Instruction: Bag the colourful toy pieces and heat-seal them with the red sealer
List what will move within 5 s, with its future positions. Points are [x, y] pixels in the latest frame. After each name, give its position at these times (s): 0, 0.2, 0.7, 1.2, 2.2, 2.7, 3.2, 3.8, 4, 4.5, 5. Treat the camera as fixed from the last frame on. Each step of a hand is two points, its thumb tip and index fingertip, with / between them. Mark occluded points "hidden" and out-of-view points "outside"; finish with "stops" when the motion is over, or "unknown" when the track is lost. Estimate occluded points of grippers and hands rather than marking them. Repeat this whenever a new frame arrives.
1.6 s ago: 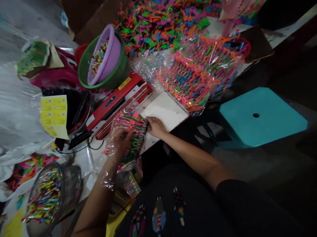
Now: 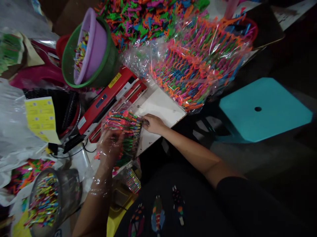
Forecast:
bundle of colourful toy pieces: [123, 135] [123, 136] [122, 135] [122, 136] [115, 145] [121, 146] [116, 149] [114, 151] [111, 155] [128, 140] [126, 140]
clear plastic bag: [114, 148] [114, 149] [113, 149] [113, 149] [108, 158] [114, 156] [111, 160] [110, 166] [107, 169] [122, 137] [120, 138]
left hand: [124, 132]/[121, 135] [124, 131]/[120, 136] [125, 132]/[120, 137] [126, 132]/[123, 135] [115, 146]/[116, 137] [113, 145]/[114, 137] [110, 156]/[113, 143] [118, 169]/[114, 157] [113, 175]/[113, 163] [94, 176]/[100, 165] [146, 153]/[137, 139]
right hand: [143, 125]/[141, 122] [140, 128]/[140, 122] [139, 132]/[140, 122] [139, 130]/[140, 121] [110, 125]/[101, 124] [111, 130]/[113, 129] [113, 130]/[107, 131] [122, 118]/[113, 119] [101, 126]/[94, 119] [125, 126]/[134, 122] [133, 129]/[136, 122]

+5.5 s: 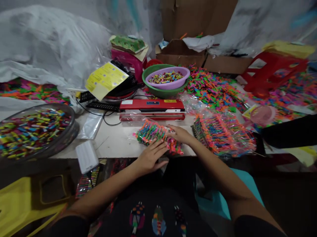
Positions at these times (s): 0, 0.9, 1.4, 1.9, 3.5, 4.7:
bundle of colourful toy pieces: [158, 137] [148, 136] [159, 139] [161, 136] [157, 145] [157, 142]
clear plastic bag: [156, 132] [145, 126] [160, 129] [163, 128] [158, 142] [158, 138]
left hand: [162, 157]/[163, 147] [124, 127]/[121, 104] [141, 115]/[138, 116] [138, 119]/[142, 119] [136, 116]/[137, 120] [139, 106]/[136, 107]
right hand: [167, 135]/[166, 126] [158, 96]/[154, 99] [196, 108]/[193, 104] [190, 115]/[188, 117] [173, 113]/[171, 118] [170, 109]/[171, 108]

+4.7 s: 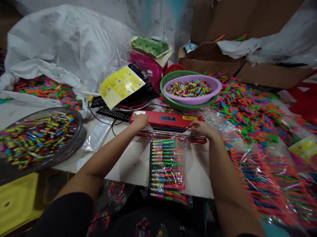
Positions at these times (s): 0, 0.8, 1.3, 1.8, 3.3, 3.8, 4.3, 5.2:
bundle of colourful toy pieces: [167, 170] [167, 165] [168, 165] [168, 164] [168, 164] [168, 164] [168, 163] [173, 182]
clear plastic bag: [168, 164] [168, 160] [169, 160] [169, 161] [169, 161] [169, 161] [169, 162] [175, 179]
clear plastic offcut strip: hidden hidden hidden hidden hidden [174, 124] [207, 111] [207, 128]
left hand: [152, 120]/[149, 120] [151, 123]/[149, 119] [150, 120]/[150, 117] [154, 118]/[150, 109] [154, 119]/[150, 108] [149, 118]/[147, 110] [154, 167]/[153, 161] [156, 195]/[157, 181]
right hand: [188, 129]/[189, 128] [189, 125]/[189, 126] [191, 126]/[189, 126] [189, 127]/[192, 118] [188, 127]/[190, 117] [186, 124]/[186, 125] [216, 116]/[224, 113] [182, 183]/[182, 182]

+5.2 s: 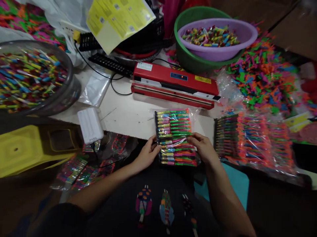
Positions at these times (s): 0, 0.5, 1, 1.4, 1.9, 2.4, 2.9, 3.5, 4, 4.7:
bundle of colourful toy pieces: [175, 138] [176, 143] [177, 142] [177, 143] [176, 144] [170, 143] [169, 144] [163, 147] [177, 141] [179, 137]
clear plastic bag: [177, 137] [177, 141] [179, 141] [178, 142] [178, 142] [172, 142] [171, 142] [165, 146] [180, 139] [181, 135]
left hand: [162, 145]/[161, 136] [160, 151]/[160, 140] [161, 150]/[159, 139] [161, 153]/[159, 141] [159, 149]/[158, 138] [156, 146]/[156, 137] [155, 145]/[155, 141] [157, 147]/[158, 144] [160, 147]/[157, 144] [165, 152]/[159, 146]
right hand: [186, 138]/[185, 137] [186, 146]/[183, 141] [188, 144]/[188, 144] [189, 146]/[191, 147] [189, 146]/[190, 151] [180, 151]/[178, 151] [187, 149]/[186, 142] [183, 163]/[182, 155] [199, 144]/[201, 141] [198, 139]/[200, 136]

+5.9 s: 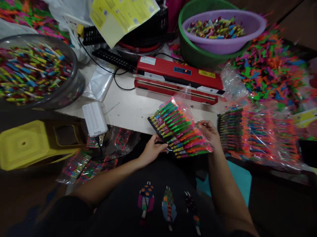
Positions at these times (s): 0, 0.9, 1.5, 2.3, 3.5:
bundle of colourful toy pieces: [181, 129] [190, 120] [186, 120] [189, 112] [181, 117]
clear plastic bag: [183, 126] [193, 119] [189, 119] [197, 115] [179, 124]
left hand: [170, 145]/[163, 141] [169, 138]/[169, 140] [182, 152]/[182, 152] [193, 123]/[185, 127] unknown
right hand: [198, 126]/[199, 124] [177, 142]/[178, 143] [185, 150]/[188, 147] [212, 130]/[210, 129] [197, 151]/[196, 151]

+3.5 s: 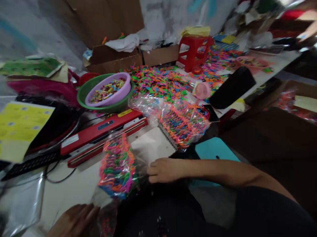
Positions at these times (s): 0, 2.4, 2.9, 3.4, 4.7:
bundle of colourful toy pieces: [117, 166] [134, 159] [134, 149] [139, 151] [136, 152]
clear plastic bag: [119, 172] [103, 166] [96, 151] [98, 158] [87, 167]
right hand: [150, 178]/[152, 178] [147, 158]/[146, 158] [144, 150]/[143, 151] [150, 150]/[150, 149] [152, 157]/[152, 154]

